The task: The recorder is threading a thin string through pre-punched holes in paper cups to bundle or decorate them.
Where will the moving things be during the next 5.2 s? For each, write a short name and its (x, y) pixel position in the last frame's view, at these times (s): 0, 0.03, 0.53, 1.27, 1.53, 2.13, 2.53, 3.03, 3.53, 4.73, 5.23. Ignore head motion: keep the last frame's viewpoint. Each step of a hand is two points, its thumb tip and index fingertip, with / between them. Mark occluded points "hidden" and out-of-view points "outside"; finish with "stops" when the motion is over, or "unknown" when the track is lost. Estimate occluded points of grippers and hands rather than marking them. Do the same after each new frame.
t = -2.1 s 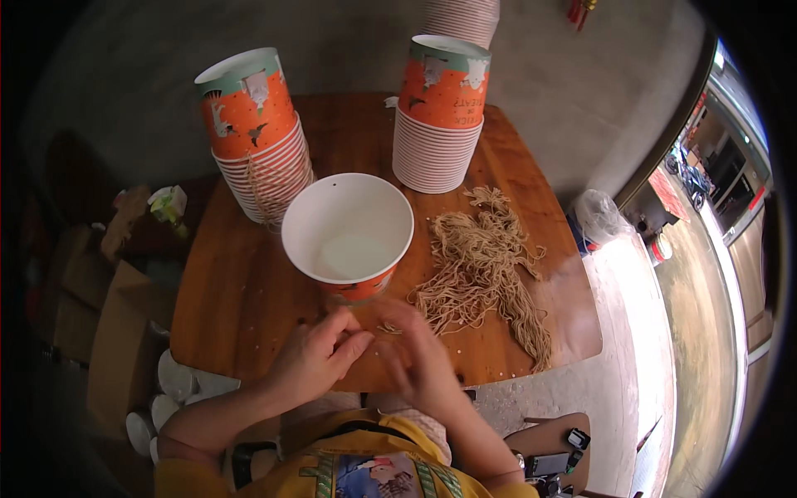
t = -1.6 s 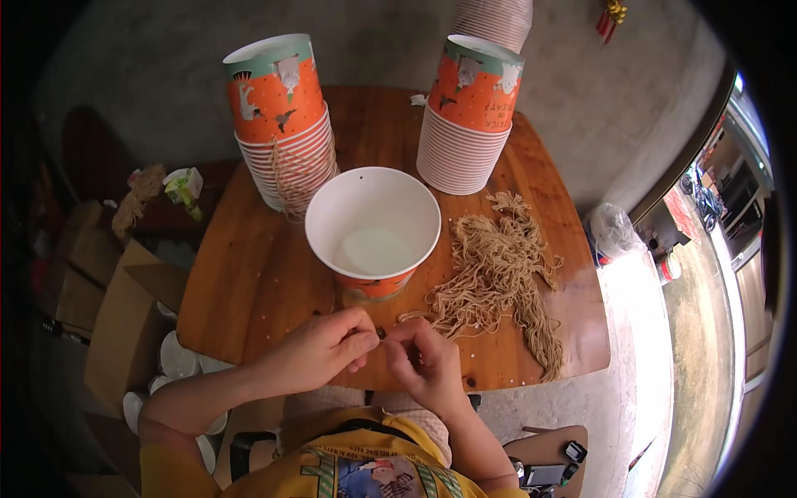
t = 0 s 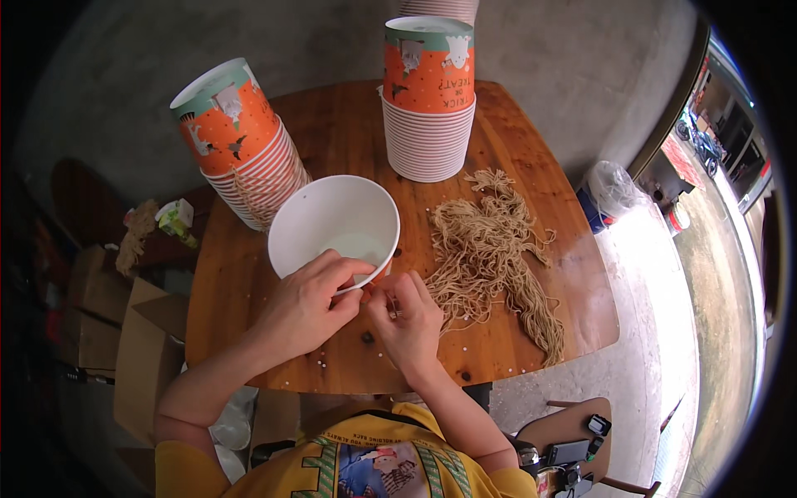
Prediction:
orange paper bucket with white interior: (335, 237) (335, 236) (315, 249) (314, 252) (312, 251) (311, 252) (314, 254) (316, 257) stops
thin piece of twine: (370, 291) (370, 291) (373, 279) (373, 259) (374, 259) (375, 245) (381, 248) (386, 251) (392, 263) (393, 269) (389, 271)
left hand: (354, 295)/(364, 273) (354, 295)/(364, 273) (358, 272)/(359, 273) (369, 263)/(371, 249) (364, 251)/(365, 238) (374, 257)/(373, 230) (376, 256)/(378, 259) (386, 263)/(389, 270) (389, 264)/(391, 274) (382, 267)/(385, 258) (377, 279)/(382, 265)
right hand: (377, 291)/(383, 291) (377, 291)/(382, 290) (373, 287)/(383, 280) (383, 261)/(384, 258) (387, 260)/(388, 255) (380, 243)/(378, 245) (390, 235)/(385, 239) (391, 229)/(385, 232) (407, 270)/(410, 259) (398, 275)/(408, 267) (391, 276)/(404, 274)

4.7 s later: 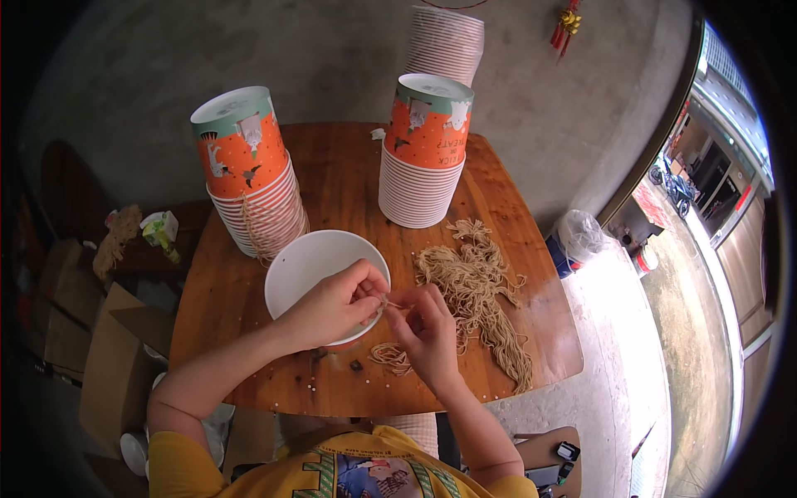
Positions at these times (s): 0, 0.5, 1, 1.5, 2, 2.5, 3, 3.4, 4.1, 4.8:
thin piece of twine: (389, 304) (384, 306) (381, 310) (380, 307) (386, 306) (382, 307) (384, 305) (384, 311) (378, 316) (377, 330)
left hand: (379, 302)/(382, 294) (373, 312)/(379, 300) (368, 310)/(368, 303) (371, 308)/(371, 301) (375, 306)/(377, 284) (374, 307)/(379, 280) (376, 310)/(383, 281) (373, 313)/(379, 297) (366, 305)/(365, 300) (356, 332)/(350, 319)
right hand: (393, 310)/(402, 303) (386, 311)/(397, 309) (382, 315)/(393, 312) (382, 315)/(392, 313) (393, 312)/(402, 305) (389, 315)/(392, 304) (390, 312)/(395, 307) (392, 316)/(400, 315) (385, 327)/(390, 330) (380, 339)/(378, 342)

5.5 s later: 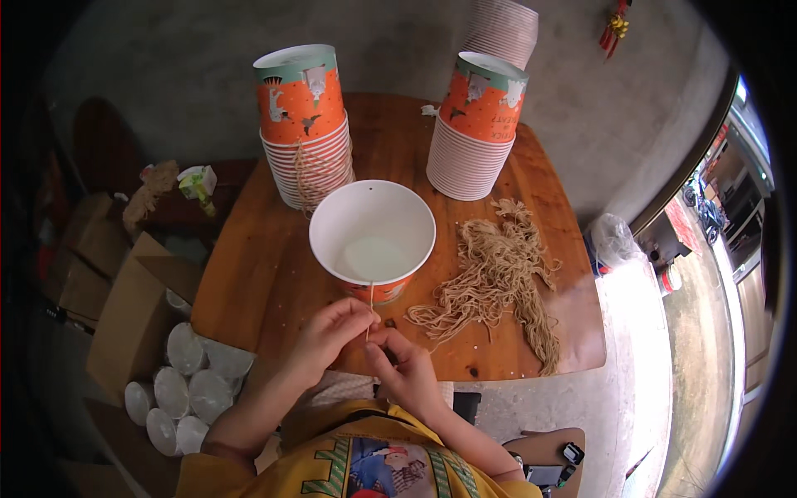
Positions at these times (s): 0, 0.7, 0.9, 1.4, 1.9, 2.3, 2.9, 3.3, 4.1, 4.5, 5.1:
orange paper bucket with white interior: (372, 239) (375, 233) (377, 231) (369, 225) (338, 257) stops
thin piece of twine: (370, 314) (365, 323) (365, 320) (431, 330) (371, 257) (399, 296) (390, 296) (356, 267) (355, 266) (359, 265) (372, 268)
left hand: (365, 314)/(371, 317) (365, 277)/(371, 285) (361, 274)/(366, 281) (406, 291)/(399, 251) (294, 237)/(286, 233) (385, 299)/(392, 285) (382, 297)/(378, 288) (358, 315)/(356, 295) (357, 312)/(369, 290) (362, 291)/(362, 293) (357, 269)/(353, 269)
right hand: (369, 347)/(367, 346) (369, 362)/(374, 357) (368, 358)/(375, 349) (529, 394)/(509, 394) (501, 276)/(491, 280) (410, 315)/(409, 314) (397, 304)/(399, 298) (383, 321)/(392, 316) (371, 311)/(383, 309) (371, 306)/(381, 309) (385, 305)/(395, 296)

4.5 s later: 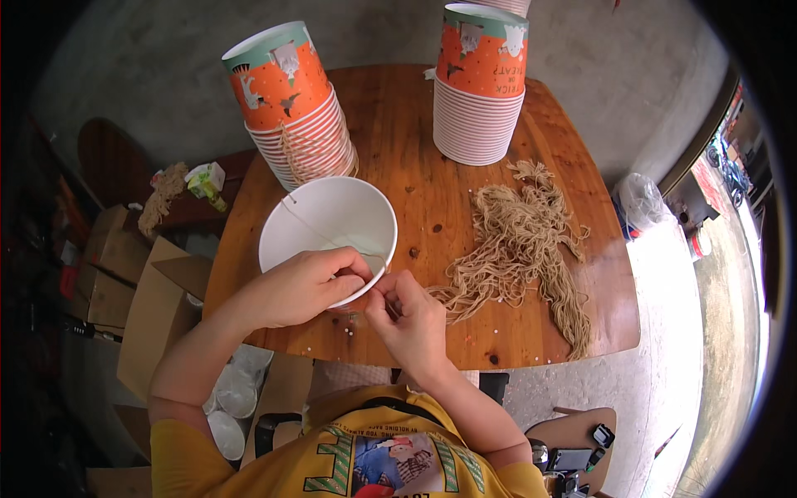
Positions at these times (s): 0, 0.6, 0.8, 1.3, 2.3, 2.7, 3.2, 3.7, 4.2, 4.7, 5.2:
orange paper bucket with white interior: (327, 242) (326, 241) (325, 241) (330, 241) (336, 230) (343, 232) (347, 228) stops
thin piece of twine: (355, 249) (368, 251) (368, 255) (377, 249) (397, 227) (392, 200) (408, 243) (410, 242) (407, 247) stops
left hand: (358, 278)/(361, 279) (352, 254)/(348, 254) (357, 251)/(355, 253) (374, 261)/(378, 243) (405, 246)/(408, 243) (412, 242)/(411, 253) (411, 235)/(417, 243) (399, 244)/(409, 234) (398, 252)/(403, 228) (398, 259)/(398, 246) (400, 251)/(400, 249)
right hand: (372, 293)/(384, 295) (386, 291)/(397, 280) (384, 276)/(392, 265) (385, 250)/(384, 252) (431, 231)/(407, 222) (431, 211)/(415, 202) (412, 260)/(416, 248) (425, 257)/(420, 245) (416, 254)/(426, 247) (417, 256)/(427, 249) (427, 262)/(431, 255)

